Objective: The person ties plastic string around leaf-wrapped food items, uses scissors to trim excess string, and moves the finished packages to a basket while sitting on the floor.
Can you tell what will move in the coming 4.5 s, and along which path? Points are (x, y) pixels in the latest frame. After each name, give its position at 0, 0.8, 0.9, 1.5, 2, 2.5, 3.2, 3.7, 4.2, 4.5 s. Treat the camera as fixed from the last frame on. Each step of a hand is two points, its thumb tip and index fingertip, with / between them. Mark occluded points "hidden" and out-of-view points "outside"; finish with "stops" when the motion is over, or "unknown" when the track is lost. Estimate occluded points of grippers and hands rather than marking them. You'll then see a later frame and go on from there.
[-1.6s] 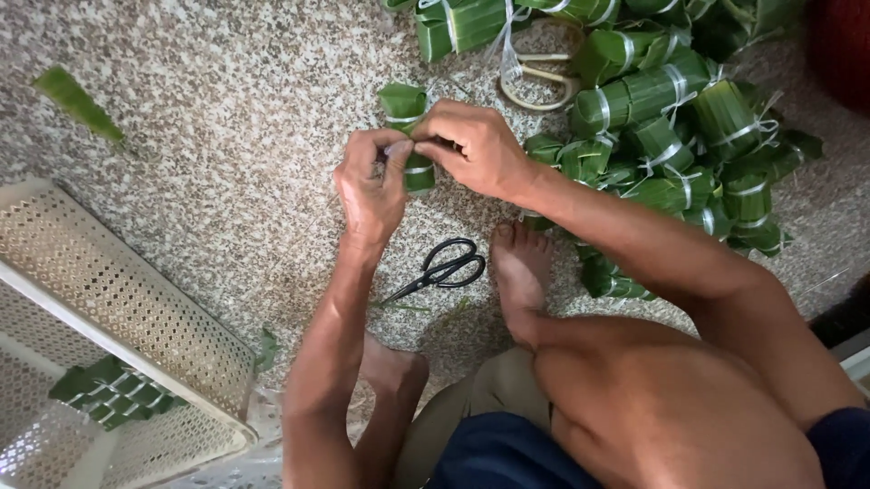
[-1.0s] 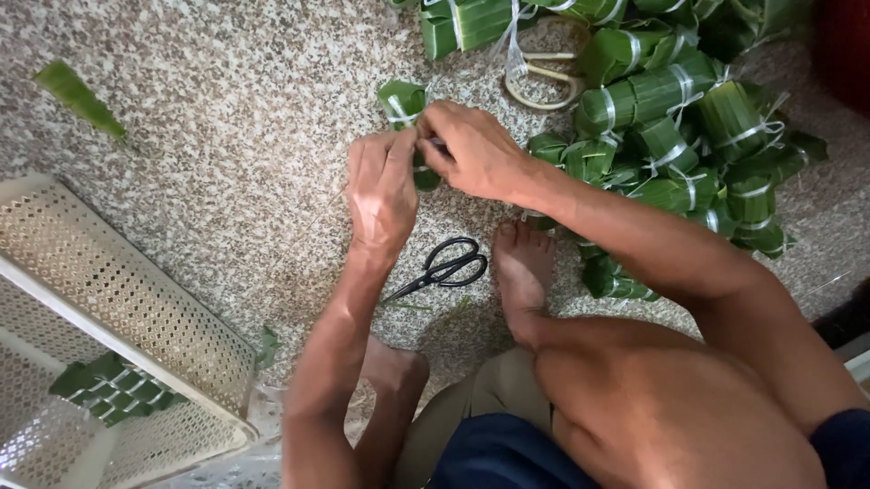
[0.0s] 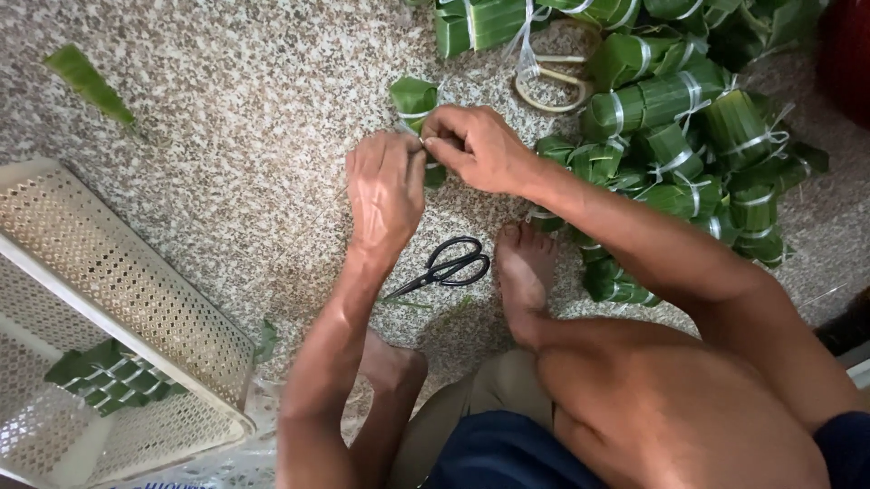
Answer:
green leaf-wrapped package: (421, 130) (416, 139) (395, 144) (2, 326) hidden hidden hidden hidden hidden hidden
translucent white plastic string: hidden hidden hidden hidden hidden hidden outside (317, 239) (421, 228) (477, 174)
left hand: (418, 150)/(419, 149) (405, 163)/(391, 138) (410, 162)/(390, 134) (48, 323)/(26, 315) (155, 296)/(140, 291) (309, 179)/(295, 156) (390, 195)/(385, 190) (175, 132)/(200, 154) (347, 102)/(415, 94) (328, 58)/(354, 36)
right hand: (431, 143)/(433, 147) (437, 146)/(448, 122) (430, 173)/(426, 145) (449, 197)/(431, 178) (479, 182)/(481, 163) (507, 120)/(522, 108) (383, 5)/(377, 9) (478, 315)/(492, 287) (432, 229)/(413, 199) (468, 172)/(447, 187)

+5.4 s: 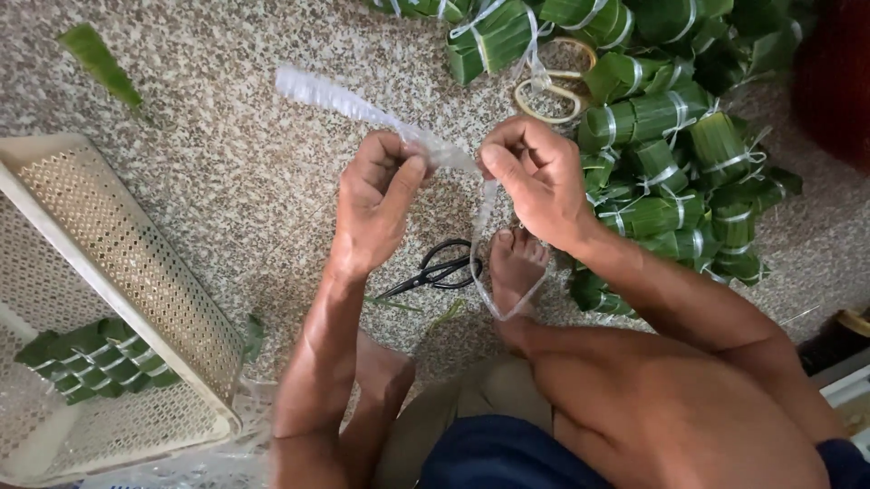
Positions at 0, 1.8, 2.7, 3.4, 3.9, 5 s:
green leaf-wrapped package: (416, 5) (416, 5) (471, 51) (473, 155) (464, 182) (399, 150)
translucent white plastic string: (469, 166) (446, 150) (549, 101) (542, 106) (531, 81) (451, 204)
left hand: (418, 163)/(423, 161) (349, 181)/(353, 185) (439, 95)/(420, 54) (444, 187)/(433, 163) (418, 192)/(446, 163) (391, 159)/(389, 136)
right hand: (482, 155)/(475, 154) (596, 117)/(585, 132) (515, 121)/(488, 101) (474, 173)/(466, 123) (495, 134)/(475, 138) (470, 229)/(465, 228)

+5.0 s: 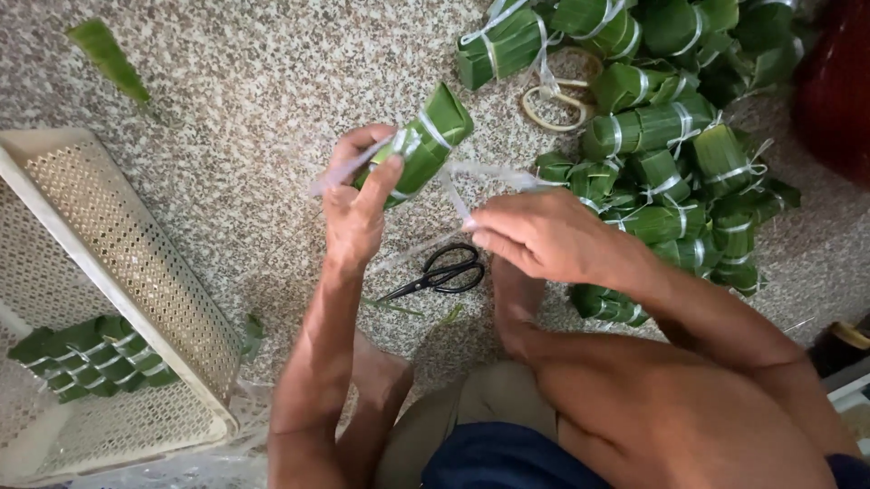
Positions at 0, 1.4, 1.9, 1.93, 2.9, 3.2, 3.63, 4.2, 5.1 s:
green leaf-wrapped package: (413, 147) (426, 134) (421, 129) (424, 130) (435, 114) (433, 125) (433, 120) (426, 122) (439, 122)
translucent white plastic string: (459, 204) (521, 142) (492, 206) (495, 214) (432, 170) (462, 202) (449, 192) (429, 198) (441, 188)
left hand: (400, 158)/(398, 135) (378, 103)/(387, 114) (361, 131)/(368, 133) (362, 134)/(368, 133) (426, 148)/(432, 139) (424, 143)/(425, 137) (424, 152)/(426, 161) (396, 133)/(398, 133) (419, 134)/(421, 131)
right hand: (478, 229)/(472, 228) (424, 162)/(455, 170) (429, 154)/(458, 168) (432, 150)/(459, 164) (441, 156)/(444, 155) (450, 143)/(447, 156) (448, 125)/(447, 124) (449, 122)/(460, 140) (466, 137)/(468, 149)

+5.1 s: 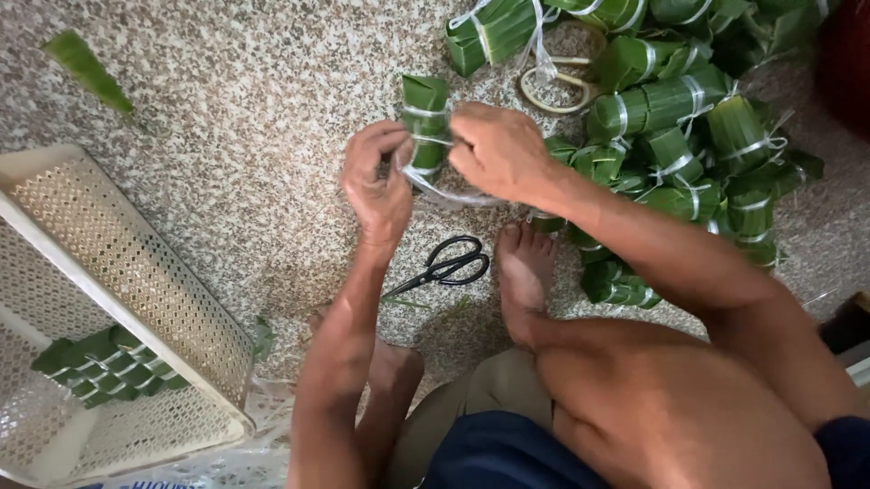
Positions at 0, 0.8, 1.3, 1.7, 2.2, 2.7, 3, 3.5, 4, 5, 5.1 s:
black scissors: (436, 270) (436, 270) (436, 270) (436, 270) (436, 270) (436, 270) (436, 270) (436, 270) (438, 275) (534, 192) (528, 160)
translucent white plastic string: (435, 193) (480, 152) (474, 154) (467, 184) (425, 143) (424, 147) (424, 145) (426, 152) (499, 141) (433, 58) (444, 61)
left hand: (409, 140)/(411, 137) (454, 137)/(441, 139) (445, 157)/(440, 149) (435, 149)/(438, 152) (416, 146)/(406, 136) (411, 147)/(417, 149) (415, 147)/(409, 142) (416, 155)/(418, 162) (452, 146)/(443, 114) (443, 96)/(432, 108) (450, 101)/(437, 111)
right hand: (458, 139)/(461, 151) (449, 157)/(454, 167) (496, 126)/(500, 139) (445, 141)/(441, 139) (430, 141)/(432, 143) (435, 146)/(432, 151) (433, 142)/(428, 146) (438, 147)/(441, 151) (445, 239)/(441, 235) (538, 227)/(556, 183) (513, 214)/(554, 141)

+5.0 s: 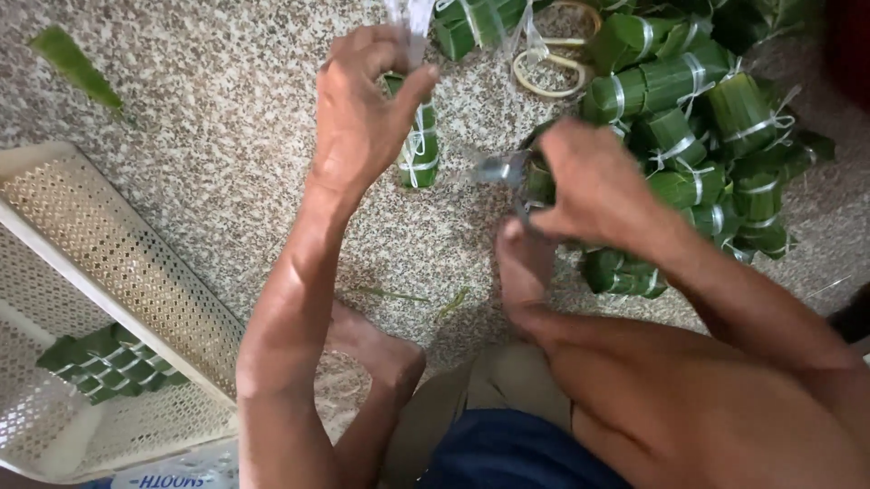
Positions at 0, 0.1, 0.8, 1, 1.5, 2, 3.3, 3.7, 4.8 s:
green leaf-wrapped package: (415, 132) (415, 132) (415, 132) (415, 132) (413, 127) (121, 159) stops
green leaf-wrapped package: (478, 19) (478, 19) (478, 19) (478, 19) (478, 19) (489, 6) (493, 176) (490, 181) (507, 208)
black scissors: (525, 174) (516, 139) (442, 252) stops
translucent white plastic string: (412, 34) (423, 36) (344, 121) (471, 205) (605, 146) (587, 136) (528, 72) (523, 69) (471, 98)
left hand: (426, 75)/(416, 89) (434, 80)/(420, 91) (421, 193)/(416, 206) (474, 302)/(469, 296) (437, 116)/(389, 61) (483, 60)/outside (481, 237)/(494, 229) (473, 250)/(486, 245) (484, 250)/(467, 179)
right hand: (533, 211)/(550, 165) (506, 198)/(546, 121) (454, 246)/(459, 247) (527, 118)/(433, 185) outside/(711, 12) outside/(623, 7) (529, 175)/(483, 144) (517, 161)/(471, 137) (510, 158)/(457, 171)

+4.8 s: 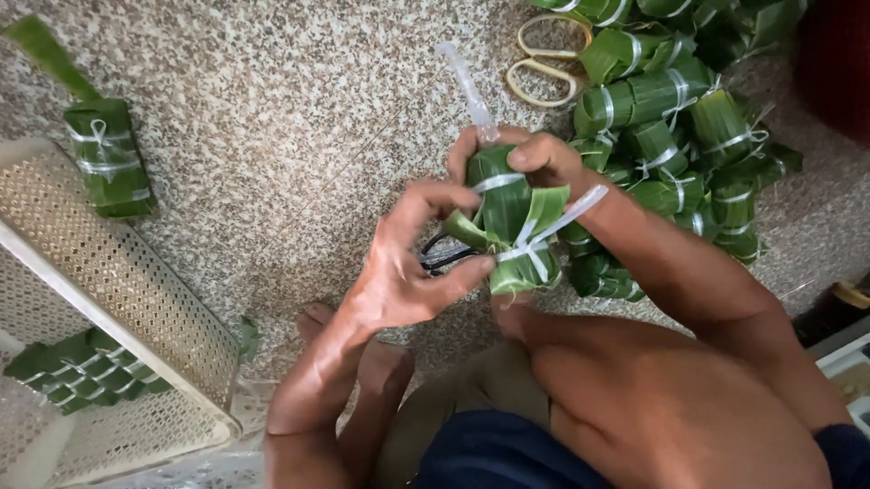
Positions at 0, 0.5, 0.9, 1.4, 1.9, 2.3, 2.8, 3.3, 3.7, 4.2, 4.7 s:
green leaf-wrapped package: (510, 217) (518, 197) (522, 201) (496, 198) (453, 197) (460, 166) (460, 178) (425, 176) (455, 186) (407, 153) (413, 155)
translucent white plastic string: (476, 106) (511, 76) (504, 81) (498, 76) (479, 85) (508, 69) (517, 87) (475, 89) (395, 144) (459, 168) (444, 219)
left hand: (487, 259)/(473, 188) (479, 267)/(463, 278) (472, 258)/(475, 263) (473, 233)/(474, 213) (449, 198)/(441, 166) (447, 204)/(409, 155) (438, 190)/(426, 182) (384, 173)/(426, 148) (418, 189)/(429, 158) (371, 151)/(383, 151) (396, 156)/(393, 146)
right hand: (514, 167)/(458, 178) (532, 148)/(477, 147) (519, 160)/(465, 152) (495, 157)/(460, 145) (459, 175)/(441, 139) (479, 147)/(460, 132) (474, 176)/(463, 133) (489, 110)/(469, 125) (476, 166)/(444, 150) (482, 171)/(477, 183) (462, 236)/(465, 232)

